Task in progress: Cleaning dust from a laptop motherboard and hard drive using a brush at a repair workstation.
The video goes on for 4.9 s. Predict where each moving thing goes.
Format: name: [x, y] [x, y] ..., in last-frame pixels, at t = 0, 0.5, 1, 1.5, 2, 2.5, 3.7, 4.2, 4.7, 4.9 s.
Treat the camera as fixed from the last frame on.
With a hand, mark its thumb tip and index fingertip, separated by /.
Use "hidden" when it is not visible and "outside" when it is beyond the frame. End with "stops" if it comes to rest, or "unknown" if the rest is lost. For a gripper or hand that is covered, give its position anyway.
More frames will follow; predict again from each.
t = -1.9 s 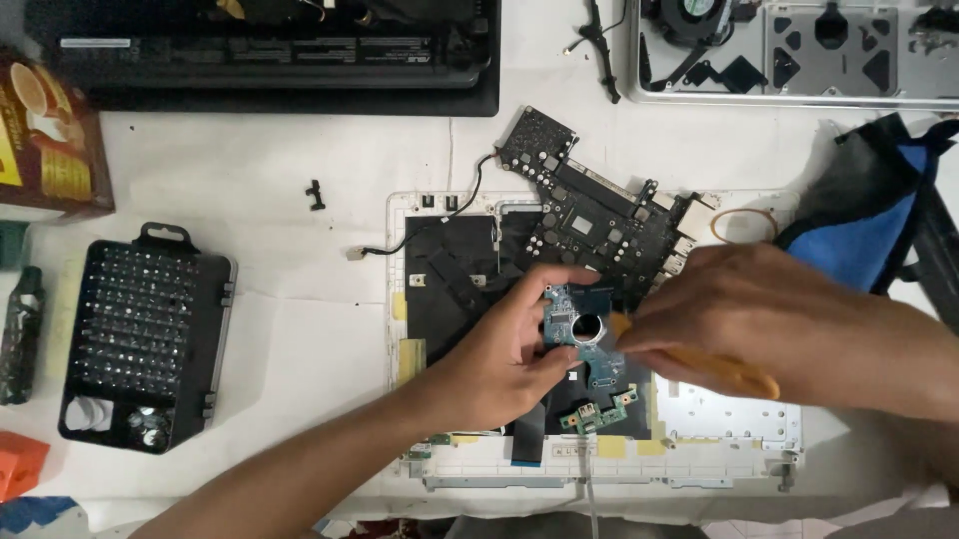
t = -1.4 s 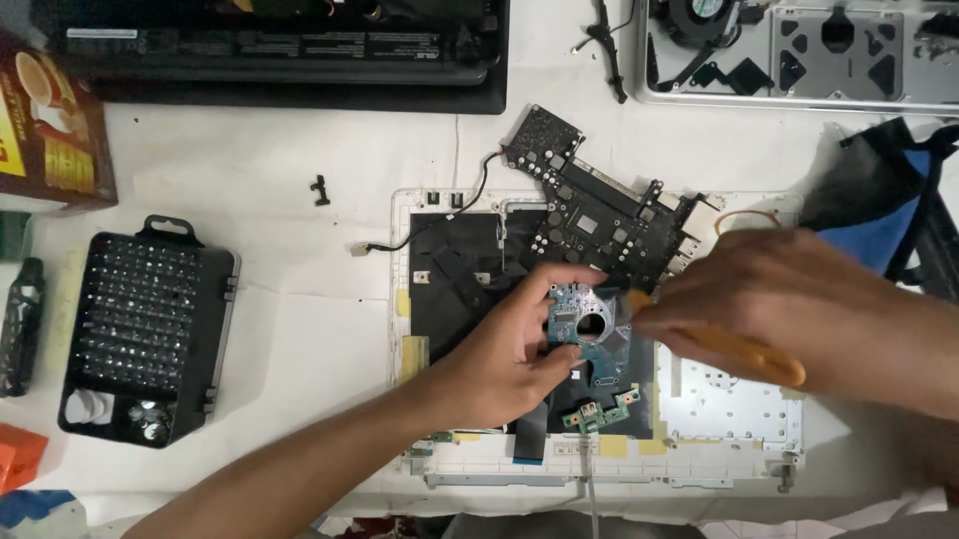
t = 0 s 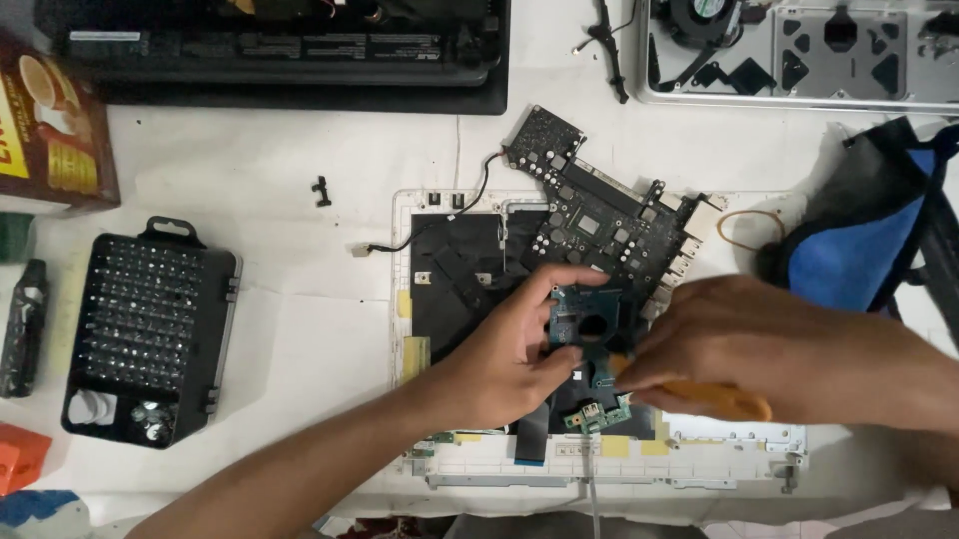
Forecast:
small blue circuit board with round hole: [592, 329] [590, 331] [586, 334] [576, 336] [590, 332] [581, 340] [575, 337] [580, 342] [582, 348] [571, 343]
orange plastic tool: [692, 391] [694, 370] [681, 339] [666, 340] [699, 317] [673, 328] [718, 256] [687, 284] [631, 330] [617, 357]
left hand: [582, 349]/[608, 284] [584, 352]/[607, 283] [584, 352]/[607, 281] [581, 353]/[604, 283] [581, 357]/[605, 282] [579, 353]/[605, 282] [575, 339]/[595, 304] [578, 385]/[592, 298] [588, 390]/[593, 291] [585, 400]/[595, 300]
right hand: [646, 408]/[619, 416] [685, 369]/[614, 376] [686, 340]/[601, 330] [588, 350]/[578, 350] [624, 326]/[645, 337] [599, 334]/[578, 335] [640, 293]/[643, 256] [627, 322]/[610, 300] [638, 330]/[602, 340] [599, 377]/[584, 342]

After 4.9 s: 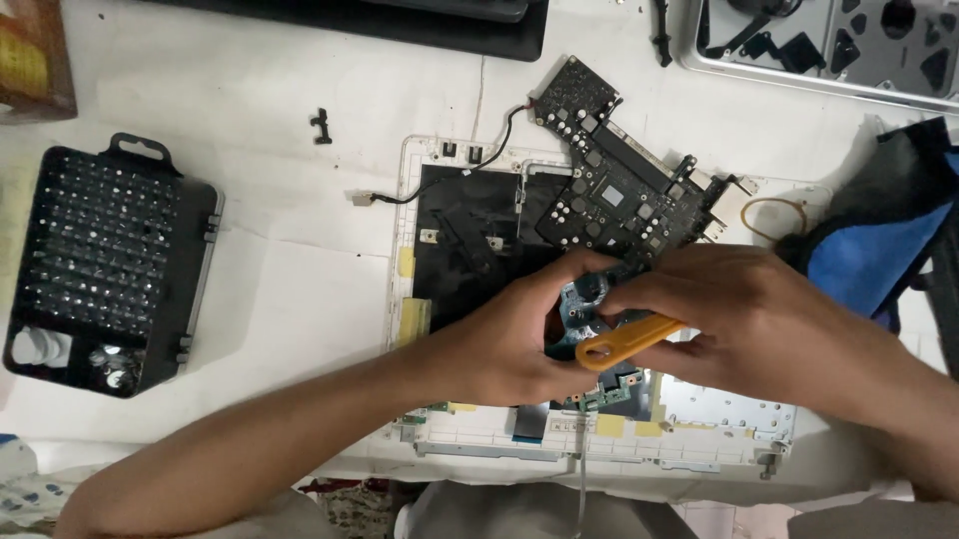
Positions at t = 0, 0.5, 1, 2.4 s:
small blue circuit board with round hole: [590, 314] [587, 311] [612, 317] [617, 275]
orange plastic tool: [641, 332] [644, 321] [738, 205] [788, 197]
left hand: [603, 375]/[618, 272] [601, 364]/[624, 278] [600, 365]/[621, 267] [609, 326]/[618, 225]
right hand: [619, 352]/[608, 315] [635, 309]/[610, 306] [714, 201]/[681, 191] [730, 162]/[704, 184]

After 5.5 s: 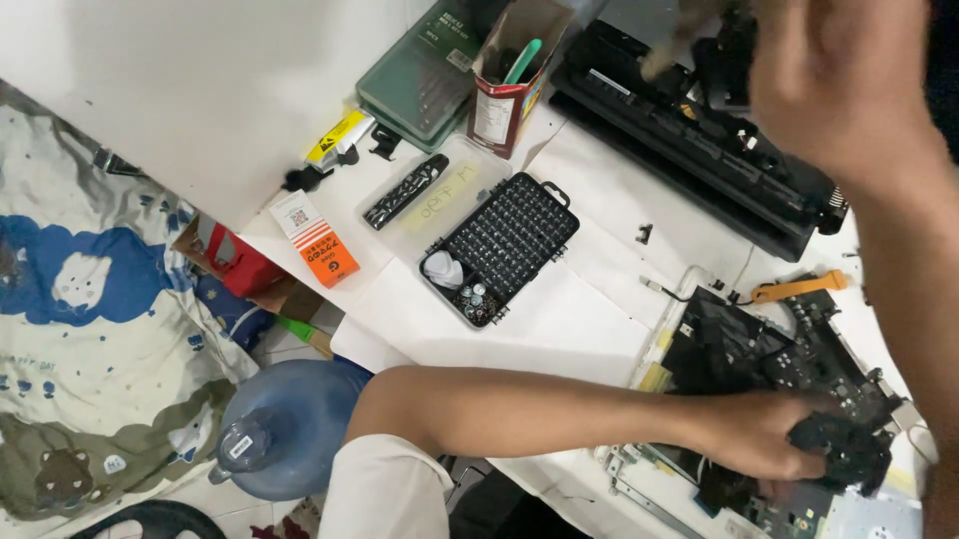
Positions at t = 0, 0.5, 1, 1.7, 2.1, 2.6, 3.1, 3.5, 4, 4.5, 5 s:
small blue circuit board with round hole: [844, 451] [854, 436] [864, 464] [828, 449] [836, 439] [826, 443] stops
wooden-handled paintbrush: [697, 30] [926, 355] [863, 363] [938, 457] outside outside outside outside outside outside outside
left hand: [829, 466]/[842, 411] [853, 464]/[869, 438] [870, 441]/[855, 478] [833, 474]/[851, 413] [838, 473]/[847, 398] [831, 470]/[839, 403] [831, 473]/[831, 404] [837, 475]/[835, 407] [835, 481]/[835, 405] [833, 484]/[833, 408] [841, 481]/[835, 406]
right hand: outside [956, 363]/[952, 324] [882, 369]/[884, 407] [922, 453]/[895, 443] [936, 491]/[918, 479] [938, 489]/[914, 474] [930, 483]/[911, 471] [933, 480]/[900, 468] [938, 473]/[910, 459] [938, 480]/[902, 474] [932, 483]/[908, 467]

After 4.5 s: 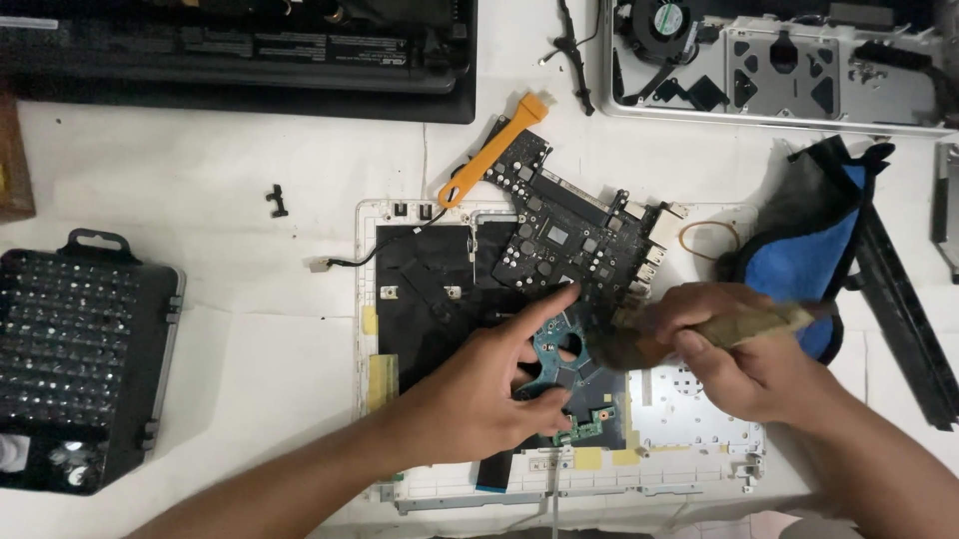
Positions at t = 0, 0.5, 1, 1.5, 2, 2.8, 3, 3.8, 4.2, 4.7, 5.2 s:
wooden-handled paintbrush: [707, 332] [709, 336] [698, 330] [698, 333] [695, 350] [665, 381] [650, 399] [666, 387] [654, 385] [680, 393] [711, 352]
right hand: [679, 332]/[656, 331] [675, 337]/[656, 323] [672, 336]/[651, 324] [675, 342]/[652, 333] [669, 355]/[642, 342] [639, 400]/[620, 376] [627, 406]/[607, 387] [642, 411]/[611, 386] [625, 393]/[605, 381] [644, 386]/[623, 386] [666, 345]/[646, 336]

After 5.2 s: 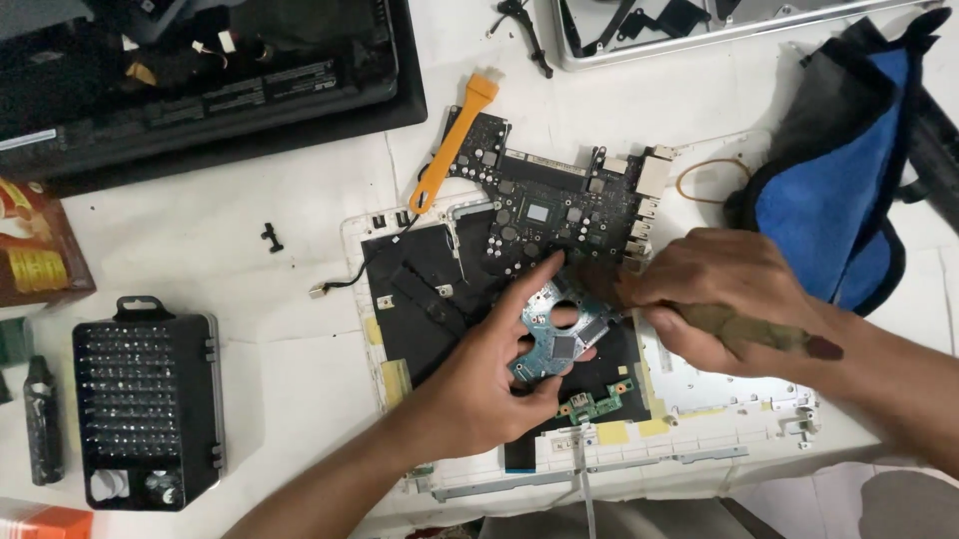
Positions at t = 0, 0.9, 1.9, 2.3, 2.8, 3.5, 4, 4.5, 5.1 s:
wooden-handled paintbrush: [704, 316] [702, 317] [702, 315] [700, 305] [703, 315] [698, 356] [720, 328] [665, 396] [709, 389]
left hand: [567, 387]/[561, 255] [568, 388]/[565, 255] [570, 384]/[561, 256] [569, 388]/[564, 255] [568, 386]/[564, 255] [578, 392]/[581, 279] [578, 391]/[578, 280] [575, 399]/[587, 284] [577, 393]/[585, 285]
right hand: [652, 316]/[634, 308] [649, 319]/[632, 312] [647, 315]/[636, 309] [653, 306]/[635, 302] [654, 313]/[636, 317] [653, 360]/[637, 360] [662, 334]/[658, 352] [623, 398]/[604, 385] [656, 356]/[648, 363]

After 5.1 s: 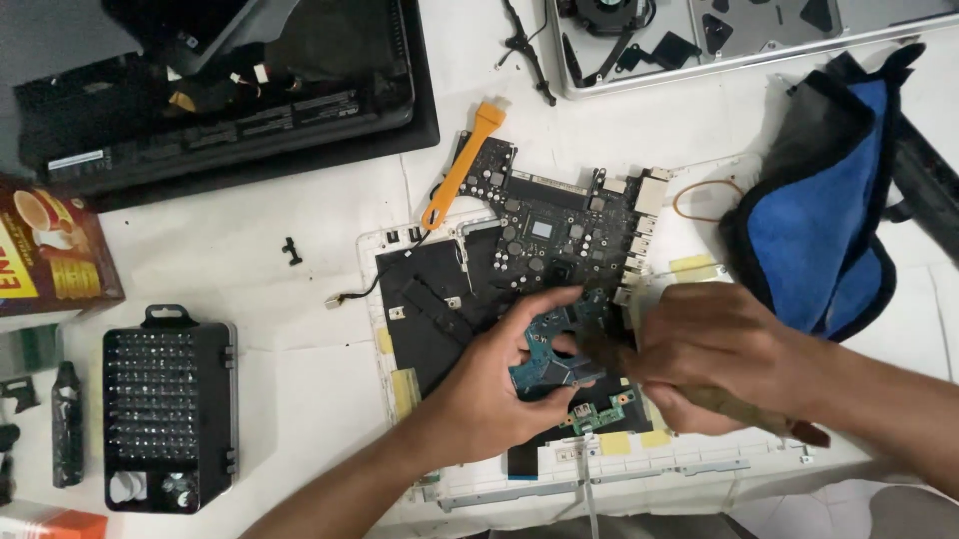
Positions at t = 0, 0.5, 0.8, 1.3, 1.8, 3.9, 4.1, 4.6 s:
small blue circuit board with round hole: [566, 346] [565, 346] [568, 340] [573, 367] [584, 363] [572, 367] [563, 374] [555, 349]
wooden-handled paintbrush: [700, 391] [708, 348] [675, 367] [625, 308] [626, 314] [633, 328] [635, 328] [755, 247]
left hand: [576, 397]/[583, 294] [575, 398]/[579, 294] [592, 397]/[582, 292] [582, 373]/[582, 300] [591, 375]/[588, 301] [580, 389]/[587, 314] [573, 398]/[582, 315] [580, 402]/[566, 292]
right hand: [649, 360]/[642, 367] [651, 345]/[639, 349] [632, 388]/[610, 366] [834, 316]/[815, 202] outside [920, 351]/[893, 281] [691, 382]/[652, 278] [743, 238]/[732, 243]

